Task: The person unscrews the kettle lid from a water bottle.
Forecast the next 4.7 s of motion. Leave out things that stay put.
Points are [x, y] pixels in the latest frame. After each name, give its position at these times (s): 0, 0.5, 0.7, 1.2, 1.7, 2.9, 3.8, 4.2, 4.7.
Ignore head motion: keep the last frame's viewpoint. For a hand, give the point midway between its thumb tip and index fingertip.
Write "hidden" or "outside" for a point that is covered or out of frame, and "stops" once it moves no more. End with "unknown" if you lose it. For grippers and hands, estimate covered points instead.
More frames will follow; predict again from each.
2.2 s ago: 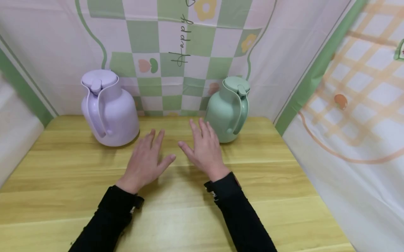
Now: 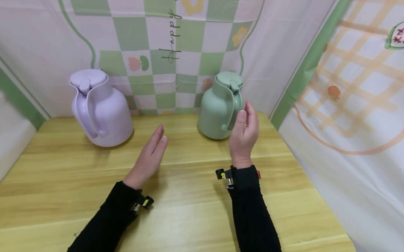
green kettle: [220, 109] [220, 109] [220, 109] [220, 109] [220, 109] [219, 111] [214, 112] [211, 113] [209, 114]
green kettle lid: [229, 79] [229, 79] [229, 79] [229, 79] [229, 79] [228, 80] [221, 81] [218, 82] [215, 83]
left hand: [172, 130] [175, 121] [179, 118] [186, 109] [194, 105] [207, 102] [203, 103] [200, 104] [198, 104]
right hand: [253, 107] [259, 104] [261, 103] [259, 102] [252, 101] [251, 100] [244, 103] [242, 103] [240, 103]

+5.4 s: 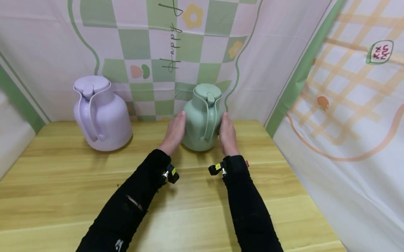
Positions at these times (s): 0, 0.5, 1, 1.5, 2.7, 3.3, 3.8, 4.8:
green kettle: [202, 121] [199, 123] [196, 124] [193, 126] [187, 130] [183, 133] [182, 135] [179, 138]
green kettle lid: [207, 92] [204, 93] [201, 94] [196, 96] [189, 99] [186, 101] [184, 103] [181, 106]
left hand: [193, 111] [189, 112] [186, 113] [181, 117] [171, 114] [167, 117] [166, 119] [164, 123]
right hand: [233, 112] [229, 116] [229, 117] [226, 118] [216, 124] [215, 124] [212, 129] [210, 134]

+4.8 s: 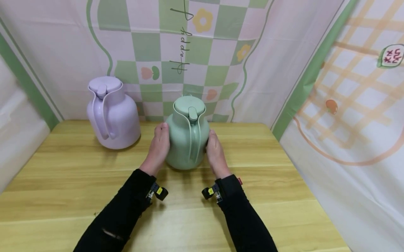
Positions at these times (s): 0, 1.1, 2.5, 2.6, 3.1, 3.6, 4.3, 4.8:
right hand: [218, 134] [216, 136] [215, 134] [218, 130] [223, 127] [211, 138] [193, 146] [190, 145]

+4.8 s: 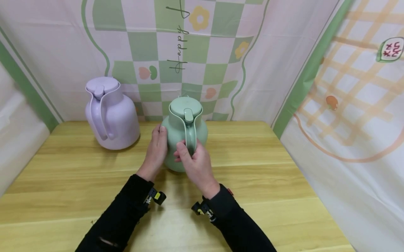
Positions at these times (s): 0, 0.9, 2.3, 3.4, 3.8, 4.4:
left hand: [171, 124] [170, 123] [204, 104] unknown

